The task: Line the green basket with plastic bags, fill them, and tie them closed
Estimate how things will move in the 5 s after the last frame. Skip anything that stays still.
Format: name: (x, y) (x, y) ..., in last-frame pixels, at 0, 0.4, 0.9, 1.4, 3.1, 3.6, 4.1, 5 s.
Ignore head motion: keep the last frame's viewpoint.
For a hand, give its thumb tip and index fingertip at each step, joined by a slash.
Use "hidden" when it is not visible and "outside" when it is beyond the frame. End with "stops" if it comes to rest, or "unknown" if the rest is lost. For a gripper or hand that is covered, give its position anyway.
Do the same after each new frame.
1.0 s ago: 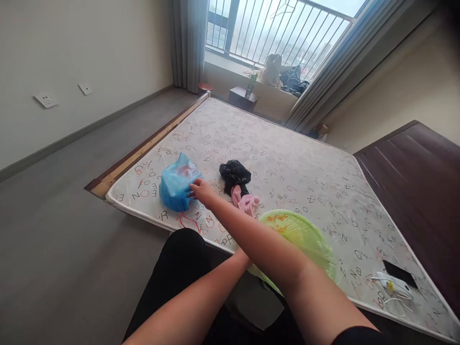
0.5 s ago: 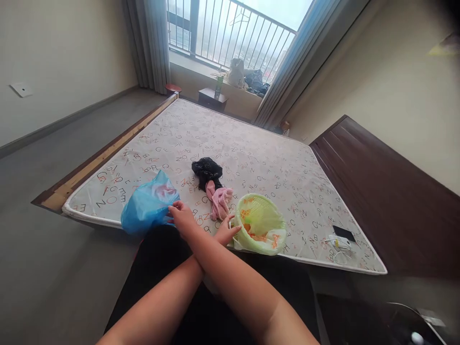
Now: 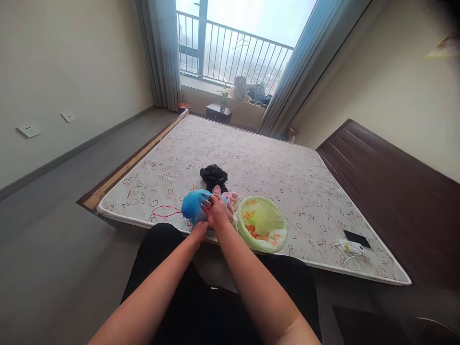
blue plastic bag: (196, 205) (203, 203) (212, 215) (197, 205) (178, 187) stops
black plastic bag: (213, 176) (213, 176) (213, 176) (213, 176) (292, 195) (264, 216) (260, 216) (260, 222)
white plastic bag with orange print: (261, 224) (261, 224) (261, 224) (261, 224) (256, 225) (255, 231) (259, 223) (251, 227)
right hand: (210, 195)/(213, 196) (225, 197)/(227, 197) (228, 205)/(228, 205) (204, 183)/(203, 183) (332, 209)/(330, 193) (253, 220)/(252, 210) (235, 212)/(236, 212) (258, 230)/(257, 227)

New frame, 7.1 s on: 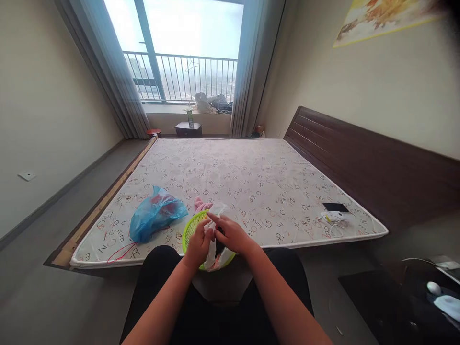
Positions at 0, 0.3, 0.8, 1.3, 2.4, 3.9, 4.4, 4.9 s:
white plastic bag with orange print: (217, 244) (219, 248) (217, 250) (215, 252) (211, 252) (203, 243) (205, 244) (209, 257)
right hand: (217, 231)/(209, 214) (218, 226)/(213, 226) (212, 233)/(214, 230) (196, 246)/(200, 252) (216, 221)/(218, 225) (208, 239)/(205, 235) (211, 237)/(207, 236) (210, 233)/(210, 241)

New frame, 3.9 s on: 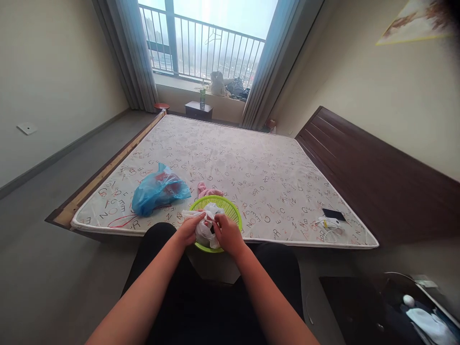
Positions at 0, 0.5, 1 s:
white plastic bag with orange print: (208, 226) (211, 227) (212, 239)

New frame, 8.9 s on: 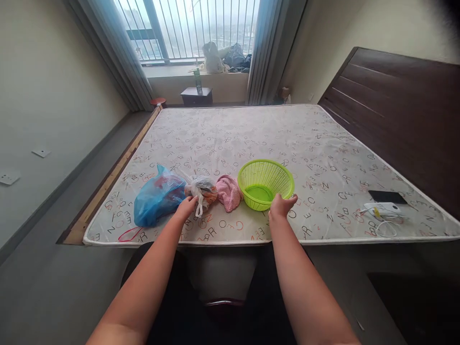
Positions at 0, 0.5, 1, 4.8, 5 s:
white plastic bag with orange print: (202, 192) (203, 191) (212, 187) (204, 221) (202, 221)
left hand: (197, 197)/(197, 199) (200, 197)/(200, 196) (214, 204)/(213, 204) (208, 203)/(205, 196) (208, 202)/(203, 196)
right hand: (278, 195)/(292, 191) (227, 198)/(220, 189) (216, 199)/(210, 195) (222, 213)/(225, 213) (222, 206)/(220, 205)

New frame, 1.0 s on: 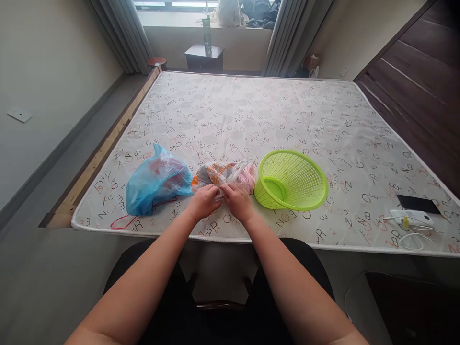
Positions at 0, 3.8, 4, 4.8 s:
white plastic bag with orange print: (219, 177) (207, 216) (205, 216) (209, 202)
left hand: (219, 199)/(218, 197) (213, 197)/(210, 187) (212, 194)/(207, 186) (197, 176)/(184, 163)
right hand: (223, 193)/(216, 187) (228, 208)/(231, 207) (229, 200)/(226, 199) (236, 188)/(231, 177)

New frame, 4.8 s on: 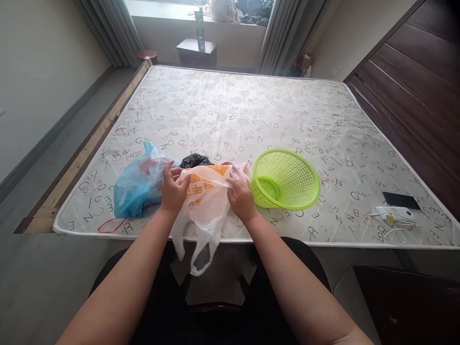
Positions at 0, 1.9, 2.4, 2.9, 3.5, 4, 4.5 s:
blue plastic bag: (141, 183) (141, 183) (141, 183) (141, 183) (144, 181) (151, 185) hidden
white plastic bag with orange print: (203, 203) (213, 213) (211, 210) stops
right hand: (231, 189)/(226, 177) (228, 198)/(227, 190) (228, 196)/(232, 185) (226, 196)/(232, 180) (224, 197)/(228, 183) (223, 199)/(226, 186) (223, 196)/(224, 183)

